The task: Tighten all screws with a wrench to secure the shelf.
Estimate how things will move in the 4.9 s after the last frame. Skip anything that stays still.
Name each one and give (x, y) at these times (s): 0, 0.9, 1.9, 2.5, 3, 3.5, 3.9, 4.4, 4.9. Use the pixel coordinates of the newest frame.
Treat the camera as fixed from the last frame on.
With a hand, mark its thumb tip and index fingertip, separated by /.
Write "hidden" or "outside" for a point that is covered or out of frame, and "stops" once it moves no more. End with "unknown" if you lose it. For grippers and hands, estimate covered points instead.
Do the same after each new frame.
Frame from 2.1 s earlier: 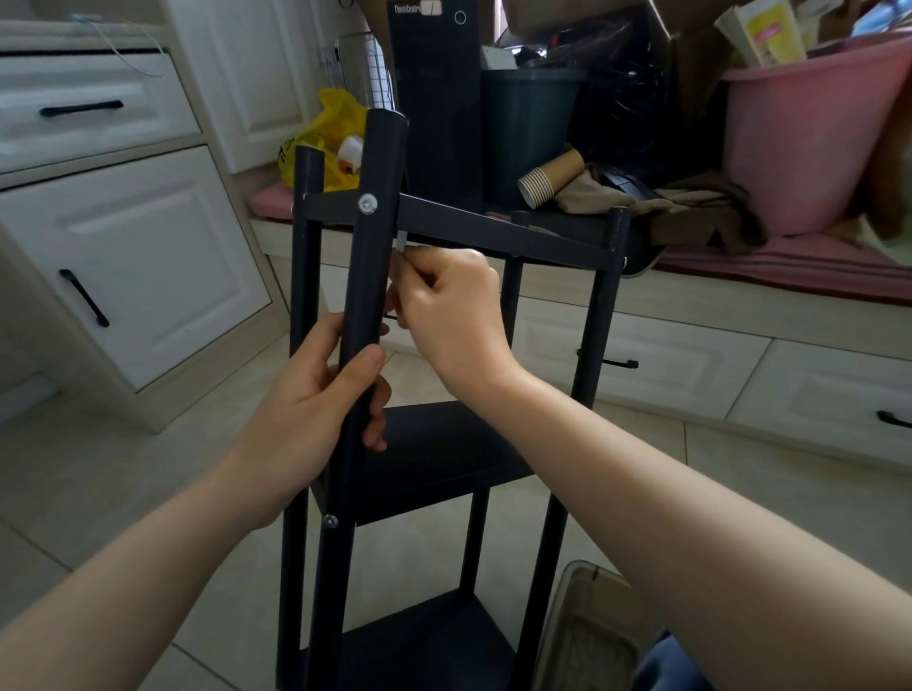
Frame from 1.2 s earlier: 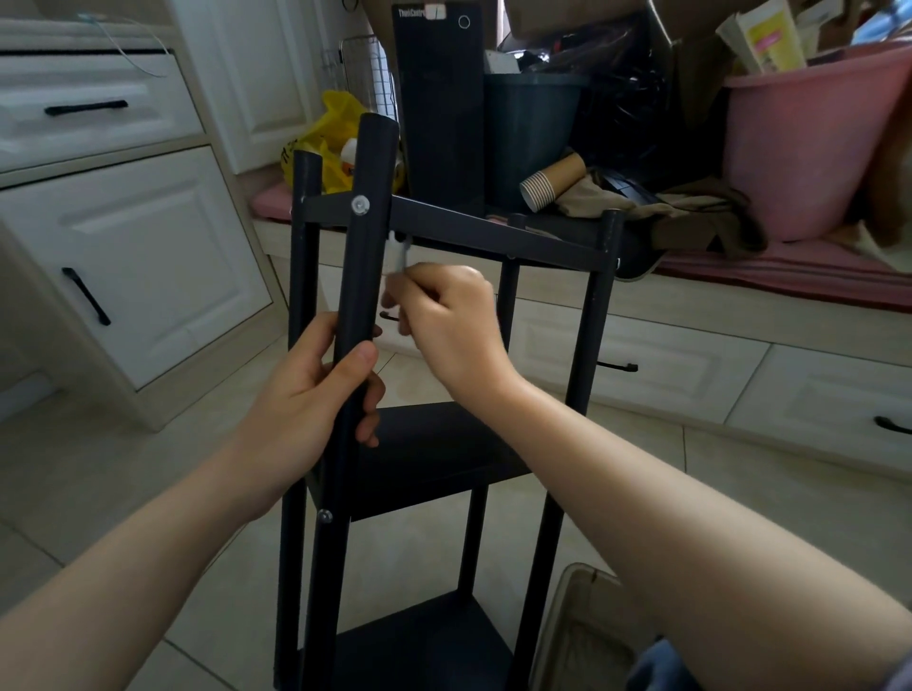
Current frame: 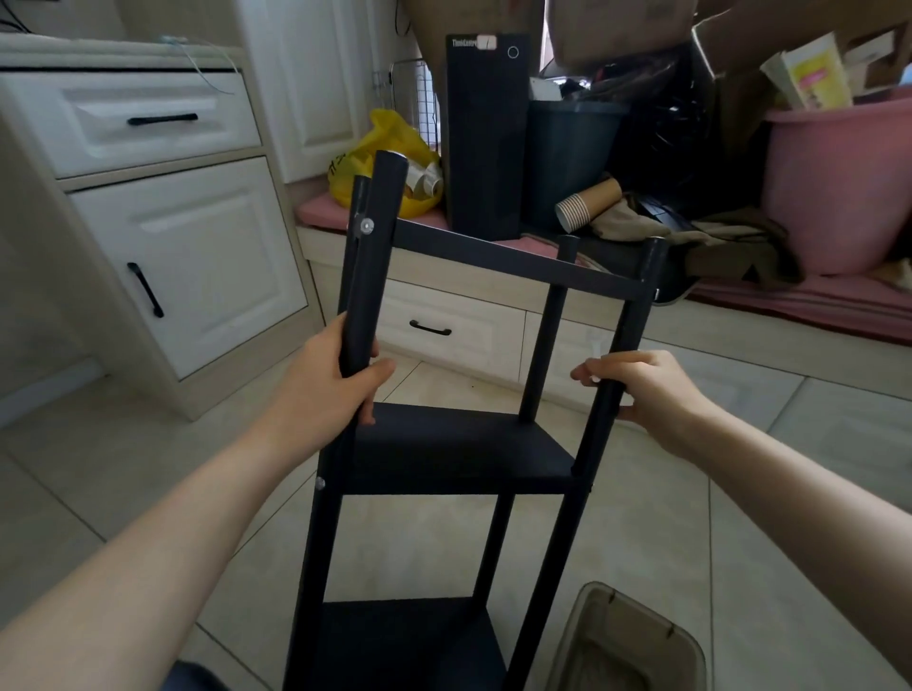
black three-tier shelf: (453, 449) (444, 448) (452, 453) (510, 465) (502, 460) (487, 466) stops
small silver wrench: hidden (556, 338) (506, 312) (512, 264) (520, 297) (488, 274) (481, 261) (459, 260) (453, 258)
left hand: (388, 358)/(372, 354) (323, 347)/(309, 351) (566, 440)/(543, 400) (535, 394)/(557, 372) (488, 372)/(501, 362) (459, 360)/(481, 353) (455, 360)/(477, 354) (442, 361)/(466, 355) (442, 364)/(454, 371)
right hand: (584, 366)/(571, 379) (540, 356)/(529, 375) (494, 334)/(481, 354) (502, 287)/(480, 300) (510, 313)/(493, 335) (481, 289)/(463, 308) (478, 269)/(461, 298) (454, 269)/(448, 305) (447, 267)/(436, 300)

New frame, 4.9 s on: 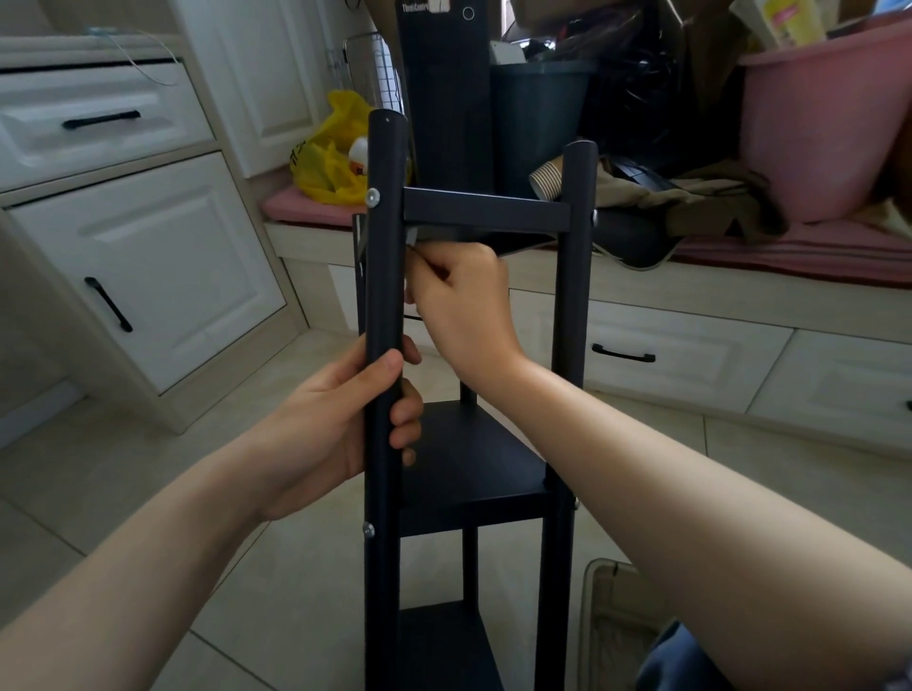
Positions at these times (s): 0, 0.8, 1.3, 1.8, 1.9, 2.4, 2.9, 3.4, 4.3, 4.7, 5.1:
black three-tier shelf: (459, 464) (477, 469) (479, 469) (474, 472) (472, 472) (470, 472) (488, 478) (485, 479) (461, 469) (456, 464) (450, 457)
small silver wrench: (412, 239) (456, 248) (445, 244) (426, 240) (427, 240) (451, 257) (455, 247) (452, 248) (433, 271) (513, 271) (558, 262)
left hand: (406, 357)/(422, 363) (428, 364)/(443, 370) (433, 366)/(444, 372) (424, 367)/(435, 376) (422, 365)/(433, 374) (419, 367)/(433, 376) (440, 379)/(453, 384) (435, 377)/(448, 383) (405, 360)/(422, 369) (401, 349)/(421, 360) (413, 388)/(419, 351)
right hand: (407, 249)/(398, 287) (456, 257)/(447, 296) (440, 259)/(428, 295) (419, 249)/(412, 284) (419, 247)/(413, 287) (447, 271)/(448, 314) (449, 259)/(452, 309) (447, 264)/(434, 297) (430, 281)/(424, 322) (511, 287)/(505, 327) (544, 267)/(522, 292)

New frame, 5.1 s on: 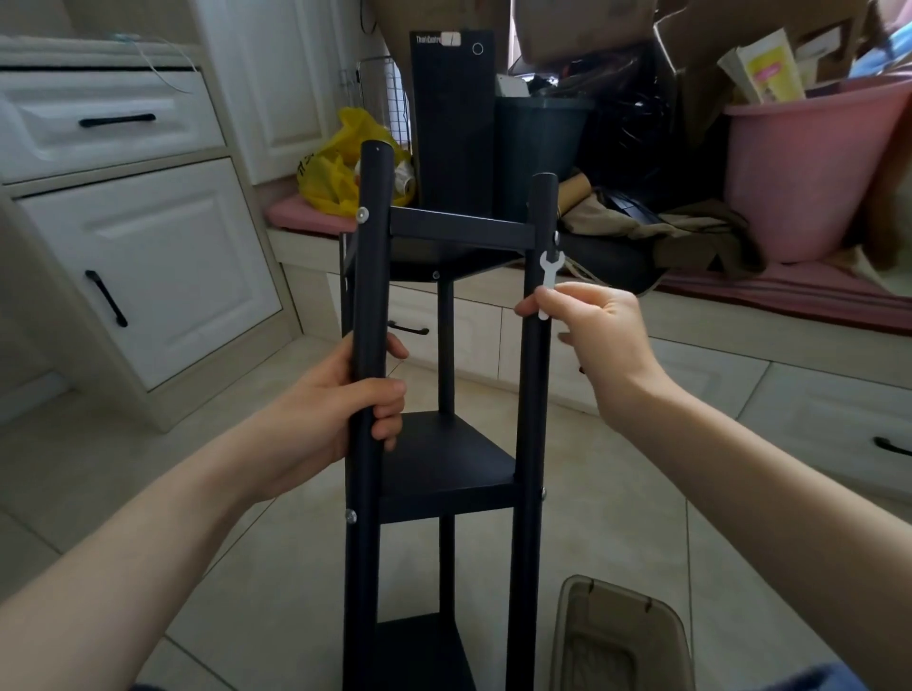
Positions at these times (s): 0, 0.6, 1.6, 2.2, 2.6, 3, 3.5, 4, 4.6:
black three-tier shelf: (437, 460) (421, 447) (456, 451) (446, 445) (432, 445) (425, 449) (444, 470) (439, 471) (416, 471)
small silver wrench: (547, 285) (512, 281) (499, 268) (457, 269) (425, 275) (454, 287) (441, 282) (422, 273) (378, 269)
left hand: (407, 393)/(414, 359) (367, 370)/(375, 337) (357, 370)/(365, 341) (399, 358)/(396, 294) (435, 342)/(443, 348) (429, 339)/(434, 339) (430, 346)/(437, 341) (417, 342)/(418, 364) (374, 351)/(370, 371)
right hand: (534, 289)/(513, 310) (499, 291)/(478, 308) (491, 290)/(468, 300) (453, 286)/(425, 290) (422, 295)/(395, 304) (445, 299)/(424, 316) (436, 292)/(417, 308) (418, 285)/(399, 303) (376, 279)/(359, 306)

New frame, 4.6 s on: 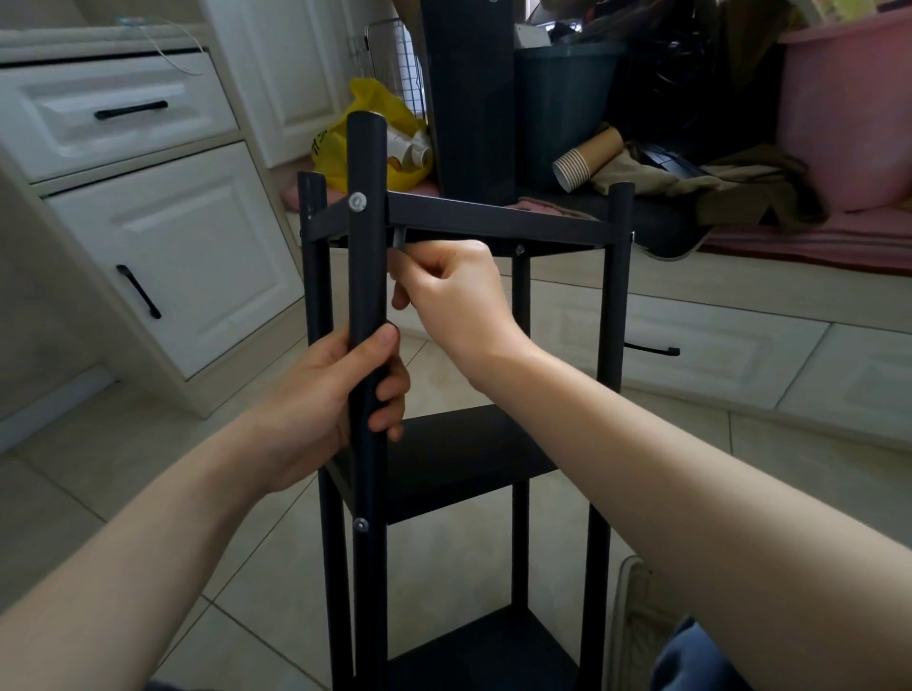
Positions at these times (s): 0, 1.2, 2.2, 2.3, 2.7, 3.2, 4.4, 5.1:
black three-tier shelf: (450, 456) (478, 460) (475, 463) (476, 463) (475, 462) (478, 463) (494, 465) (488, 464)
small silver wrench: (399, 241) (434, 246) (431, 232) (429, 230) (428, 234) (438, 251) hidden (459, 269)
left hand: (399, 330)/(396, 351) (421, 325)/(416, 357) (429, 333)/(427, 362) (430, 332)/(429, 364) (427, 331)/(425, 362) (429, 337)/(428, 363) (447, 341)/(438, 370) (435, 317)/(425, 360)
right hand: (397, 253)/(381, 283) (431, 260)/(423, 297) (423, 247)/(414, 276) (423, 242)/(408, 266) (423, 252)/(414, 279) (439, 265)/(438, 312) (426, 248)/(413, 262) (458, 284)/(459, 327)

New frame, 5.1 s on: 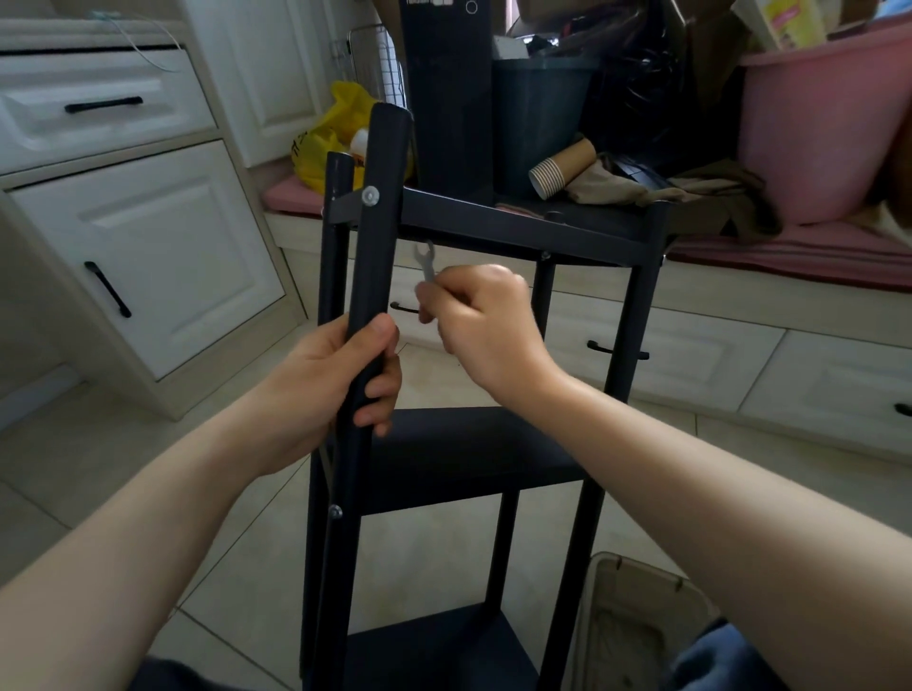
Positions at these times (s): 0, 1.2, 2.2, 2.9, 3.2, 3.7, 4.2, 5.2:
black three-tier shelf: (450, 456) (454, 439) (463, 408) (450, 424) (439, 426) (441, 427) (446, 440) (470, 435)
small silver wrench: (428, 269) (600, 314) (585, 265) (551, 273) (539, 268) (497, 256) (481, 243) (480, 252)
left hand: (400, 314)/(392, 357) (374, 300)/(361, 335) (322, 299)/(325, 314) (309, 307)/(308, 307) (302, 346)/(257, 291) (510, 385)/(497, 340) (496, 368)/(499, 359) (442, 310)/(449, 306)
right hand: (426, 284)/(427, 325) (584, 320)/(573, 335) (567, 275)/(558, 297) (536, 297)/(522, 306) (524, 288)/(504, 298) (485, 275)/(461, 293) (471, 264)/(450, 288) (474, 265)/(464, 304)

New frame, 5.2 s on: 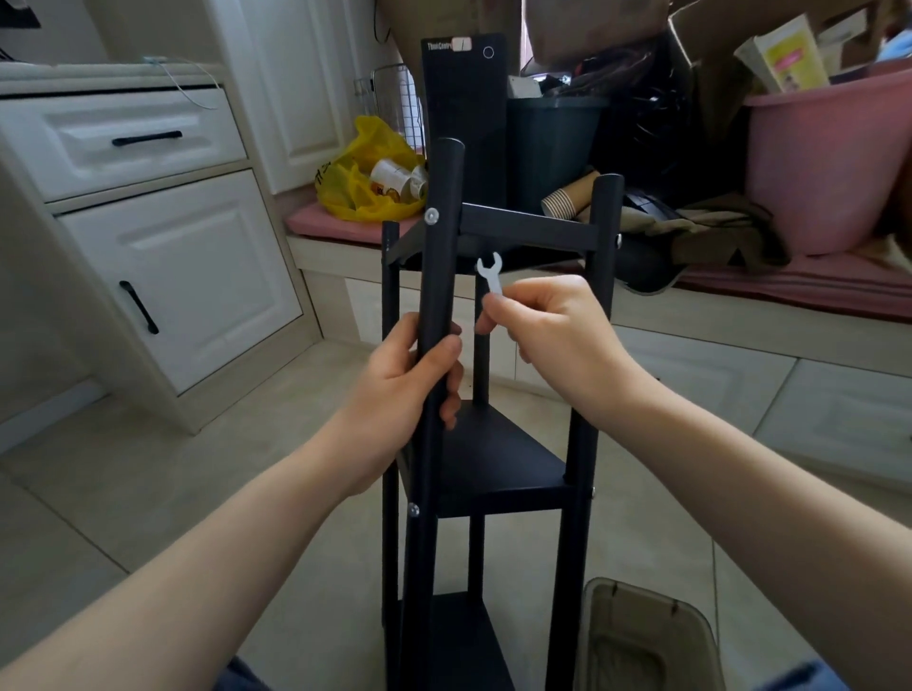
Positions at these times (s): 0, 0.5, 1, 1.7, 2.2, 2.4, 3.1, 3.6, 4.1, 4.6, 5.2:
small silver wrench: (494, 285) (461, 258) (453, 256) (442, 252) (451, 263) (462, 261) (458, 256) (457, 251) (467, 261) (464, 257) (455, 253)
left hand: (458, 337)/(464, 334) (440, 342)/(449, 339) (445, 342)/(450, 343) (436, 344)/(446, 346) (436, 356)/(453, 349) (438, 356)/(452, 352) (447, 347)/(453, 347) (438, 345)/(448, 343) (443, 342)/(451, 341) stops
right hand: (488, 296)/(479, 332) (455, 265)/(447, 300) (447, 265)/(437, 302) (433, 262)/(431, 282) (441, 272)/(448, 315) (455, 272)/(448, 307) (451, 266)/(438, 292) (452, 259)/(440, 288) (460, 273)/(459, 315) (458, 265)/(448, 300) (450, 266)/(438, 296)

